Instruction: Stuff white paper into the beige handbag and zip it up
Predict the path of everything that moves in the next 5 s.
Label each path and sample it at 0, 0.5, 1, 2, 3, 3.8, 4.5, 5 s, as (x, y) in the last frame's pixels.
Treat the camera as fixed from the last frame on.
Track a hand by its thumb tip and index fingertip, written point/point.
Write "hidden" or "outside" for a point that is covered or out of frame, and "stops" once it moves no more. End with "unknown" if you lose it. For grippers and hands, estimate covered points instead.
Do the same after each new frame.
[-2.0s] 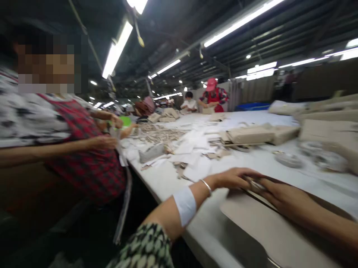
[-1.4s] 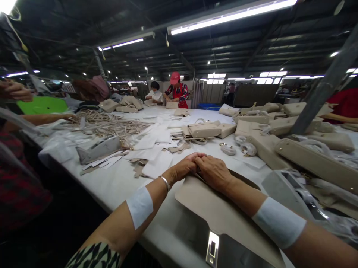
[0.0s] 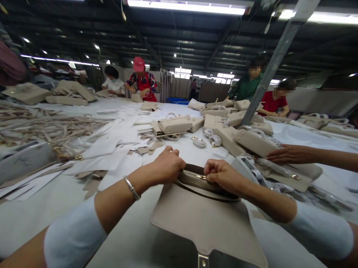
beige flap handbag: (201, 208) (201, 187) (195, 192) (194, 206) (189, 190) (191, 198) (193, 205) (195, 208)
left hand: (179, 173)/(180, 176) (190, 181)/(190, 181) (195, 186)/(195, 181) (196, 186)/(196, 183) (194, 185)/(191, 184) (190, 176)/(188, 172) (200, 188)/(198, 184) (199, 195)/(194, 190)
right hand: (208, 180)/(205, 175) (217, 183)/(206, 178) (211, 181)/(210, 178) (210, 182)/(206, 180) (204, 187)/(201, 187) (194, 175)/(191, 173) (216, 187)/(208, 184) (234, 197)/(228, 191)

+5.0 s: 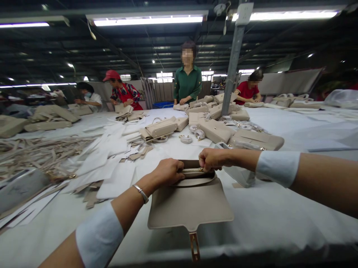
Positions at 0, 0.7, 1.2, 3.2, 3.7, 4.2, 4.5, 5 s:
beige flap handbag: (190, 195) (188, 174) (185, 178) (252, 139) stops
beige flap handbag: (161, 129) (161, 129) (161, 129) (162, 128) (163, 129) (169, 144) (181, 163) (174, 182)
left hand: (182, 177)/(178, 174) (179, 175)/(180, 173) (177, 174)/(178, 172) (151, 127)/(148, 131) (153, 124)/(153, 126) (149, 153)/(145, 152) (154, 181)/(151, 176) (140, 172)/(137, 165)
right hand: (207, 171)/(203, 168) (210, 181)/(202, 161) (211, 187)/(202, 163) unknown

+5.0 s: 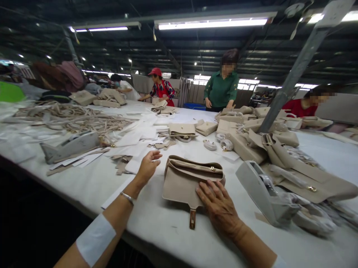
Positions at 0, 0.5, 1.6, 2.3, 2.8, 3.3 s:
beige flap handbag: (190, 182) (195, 182) (194, 181) (203, 188) (203, 197) (202, 205)
white stuffing paper: (137, 162) (137, 162) (137, 162) (137, 162) (147, 157) (150, 151)
left hand: (165, 161)/(163, 153) (203, 166)/(203, 163) (196, 153)/(193, 155) (182, 156)/(182, 155) (153, 168)/(151, 160) (146, 152)/(149, 149)
right hand: (208, 199)/(198, 189) (217, 192)/(215, 177) (217, 176)/(219, 173) unknown

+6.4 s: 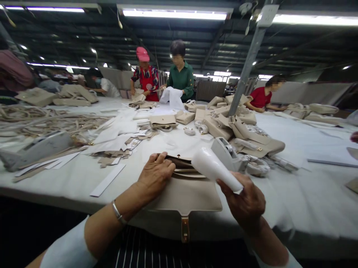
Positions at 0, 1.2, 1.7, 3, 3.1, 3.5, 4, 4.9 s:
beige flap handbag: (185, 186) (176, 181) (177, 183) (179, 164) (179, 164) (179, 162) (179, 163) (170, 155)
white stuffing paper: (215, 170) (180, 163) (181, 165) (177, 153) (176, 154) (178, 146) (176, 150) (177, 146)
left hand: (168, 168)/(170, 172) (170, 154)/(171, 153) (176, 149)/(181, 148) (167, 150)/(170, 149) (168, 150)/(171, 149) (168, 148)/(171, 146) (162, 150)/(163, 150) (159, 153)/(161, 151)
right hand: (220, 181)/(229, 174) (193, 166)/(179, 164) (191, 172)/(181, 167) (182, 152)/(179, 152) (182, 154)/(177, 154) (184, 149)/(180, 141) (186, 150)/(184, 153) (178, 148)/(180, 151)

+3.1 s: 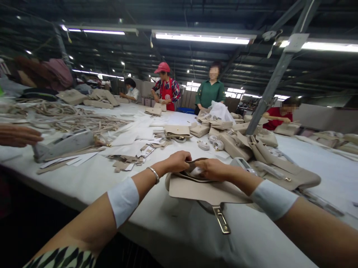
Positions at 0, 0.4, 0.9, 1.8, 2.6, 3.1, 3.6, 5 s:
beige flap handbag: (199, 183) (199, 180) (199, 182) (189, 171) (195, 176) (197, 175) (194, 177) (197, 181)
white stuffing paper: (196, 171) (198, 162) (196, 166) (196, 161) hidden hidden hidden (189, 168)
left hand: (187, 165)/(191, 164) (189, 163)/(190, 161) (181, 164)/(182, 164) (178, 167)/(181, 166) (180, 165)/(179, 168) (179, 165)/(179, 168) (179, 166)/(177, 168) (179, 160)/(180, 159)
right hand: (202, 173)/(197, 171) (204, 166)/(200, 156) (207, 168)/(205, 172) (197, 165)/(198, 167) unknown

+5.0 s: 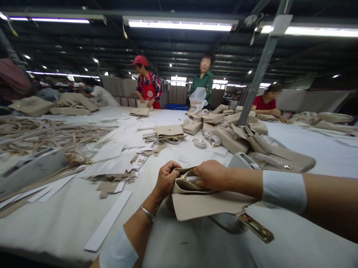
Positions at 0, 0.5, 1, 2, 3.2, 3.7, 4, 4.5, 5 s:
beige flap handbag: (204, 196) (212, 194) (214, 186) (211, 181) (214, 208) (216, 209) (217, 209) (219, 209) (210, 205)
white stuffing paper: (192, 179) (205, 172) (205, 171) (205, 170) (208, 188) (204, 185) (201, 183) (197, 180) (197, 180)
left hand: (179, 172)/(180, 170) (207, 172)/(206, 171) (226, 172)/(224, 178) (219, 168)/(213, 170) (210, 191)/(217, 193) unknown
right hand: (199, 183)/(198, 180) (229, 175)/(215, 167) (233, 170)/(228, 170) (231, 170)/(227, 170) (239, 187)/(240, 188) unknown

